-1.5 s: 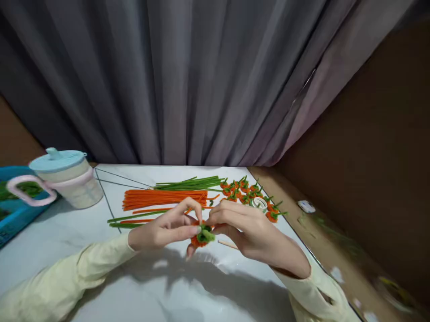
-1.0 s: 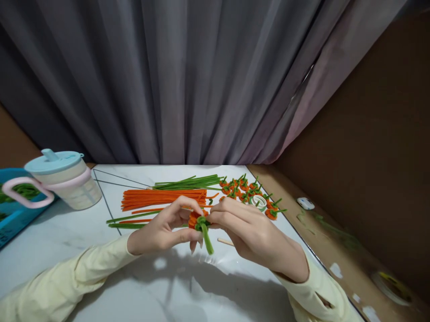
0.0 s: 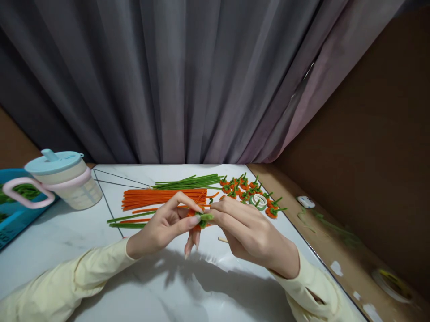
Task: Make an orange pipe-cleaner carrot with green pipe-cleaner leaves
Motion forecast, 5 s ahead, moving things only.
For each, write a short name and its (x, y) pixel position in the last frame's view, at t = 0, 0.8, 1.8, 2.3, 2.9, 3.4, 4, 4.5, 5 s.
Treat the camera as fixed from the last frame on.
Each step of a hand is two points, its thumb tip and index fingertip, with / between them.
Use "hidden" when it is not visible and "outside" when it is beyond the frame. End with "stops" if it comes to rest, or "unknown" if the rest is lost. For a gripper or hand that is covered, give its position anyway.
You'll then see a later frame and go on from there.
orange pipe-cleaner carrot with green top: (200, 220) (209, 232) (218, 234) (214, 245) (218, 249) (220, 242) (218, 239) (221, 242) (221, 251)
left hand: (195, 218)/(198, 213) (219, 246)/(224, 232) (218, 251)/(224, 222) (217, 257)/(220, 242) (215, 242)/(220, 250) (215, 242)/(221, 234) (215, 239)/(215, 240) (212, 242)/(219, 241) (212, 248)/(214, 248)
right hand: (221, 217)/(206, 220) (220, 225)/(217, 235) (229, 232)/(227, 244) (222, 253)/(219, 232) (229, 258)/(218, 232) (230, 253)/(226, 236) (233, 247)/(226, 240) (236, 245)/(230, 247) (237, 251)/(228, 255)

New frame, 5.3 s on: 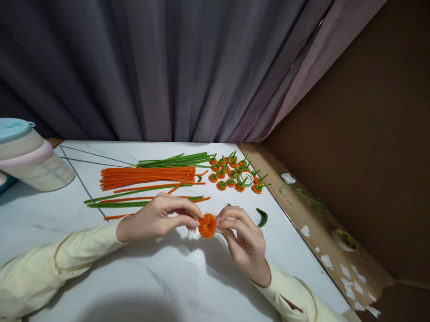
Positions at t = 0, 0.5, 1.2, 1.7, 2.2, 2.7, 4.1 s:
orange pipe-cleaner carrot with green top: (207, 225) (204, 230) (203, 233) (206, 232) (198, 237) (197, 233) (197, 223)
left hand: (198, 221)/(203, 223) (196, 219)/(198, 225) (192, 220)/(194, 229) (195, 226)/(197, 230) (202, 254)/(213, 228) (200, 244)/(208, 231) (199, 237)/(213, 216)
right hand: (223, 225)/(215, 230) (225, 227)/(213, 234) (224, 230)/(213, 238) (226, 229)/(214, 237) (221, 231)/(207, 239) (217, 230)/(207, 230) (208, 224)/(205, 223)

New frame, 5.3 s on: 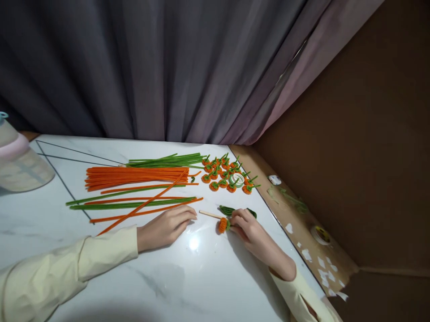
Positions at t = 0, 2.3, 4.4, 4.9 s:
orange pipe-cleaner carrot with green top: (223, 225) (241, 191) stops
orange pipe cleaner: (149, 211) (149, 211) (149, 211) (143, 220)

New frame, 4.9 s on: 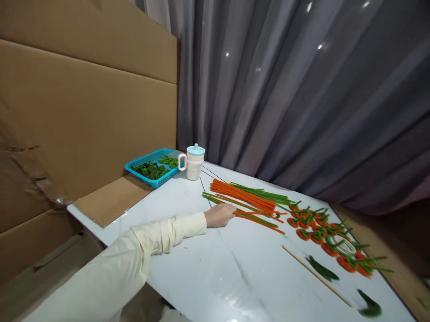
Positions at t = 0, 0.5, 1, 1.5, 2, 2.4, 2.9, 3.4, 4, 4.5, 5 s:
orange pipe cleaner: (249, 213) (271, 207) (274, 254) (261, 249) (236, 275) (311, 292) (280, 291) (287, 302) (269, 295) stops
orange pipe cleaner: (247, 218) (266, 213) (261, 245) (252, 236) (214, 260) (232, 257) (207, 252) (205, 257) stops
left hand: (234, 216)/(234, 217) (239, 215)/(242, 217) (238, 236)/(234, 241) (232, 226)/(226, 230) (270, 228)/(264, 239) (259, 211)/(257, 218) (249, 238)/(244, 243) (252, 240)/(247, 246) (253, 243)/(248, 251) stops

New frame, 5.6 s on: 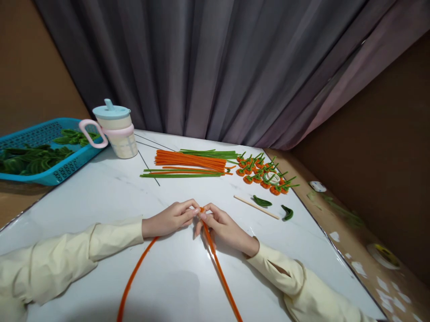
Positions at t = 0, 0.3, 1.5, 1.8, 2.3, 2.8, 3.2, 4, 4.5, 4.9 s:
orange pipe cleaner: (219, 267) (217, 267) (225, 267) (227, 266) (232, 268) (233, 268) (235, 268) (244, 273) stops
left hand: (201, 209)/(199, 219) (202, 210)/(199, 219) (202, 210)/(190, 222) (202, 210)/(195, 222) (201, 210)/(192, 220) stops
right hand: (200, 212)/(200, 217) (200, 213)/(203, 215) (201, 213)/(197, 222) (202, 212)/(202, 225) (202, 212)/(199, 220) (203, 211)/(200, 221) (201, 212)/(203, 227) (207, 222)/(199, 221) stops

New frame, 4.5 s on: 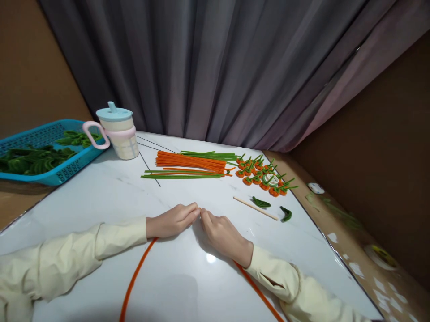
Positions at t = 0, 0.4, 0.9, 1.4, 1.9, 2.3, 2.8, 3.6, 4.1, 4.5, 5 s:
orange pipe cleaner: (243, 272) (243, 272) (248, 279) (247, 282) (241, 268) (240, 269) (241, 270) (241, 271) (240, 270) (240, 270) (235, 259)
left hand: (200, 211)/(191, 220) (200, 212)/(191, 220) (200, 211)/(191, 221) (200, 211)/(191, 220) (198, 212)/(190, 221) (198, 213)/(190, 221) (201, 208)/(188, 219) (201, 211)/(191, 220) (201, 207)/(190, 219) (200, 211)/(192, 219) (198, 202)/(199, 204)
right hand: (207, 222)/(199, 221) (207, 222)/(199, 220) (208, 222)/(200, 213) (208, 220)/(200, 210) (203, 217)/(201, 222) (204, 219)/(200, 223) (204, 218)/(200, 222) (203, 218)/(200, 222) (203, 216)/(200, 221) (203, 216)/(201, 221) (203, 202)/(200, 207)

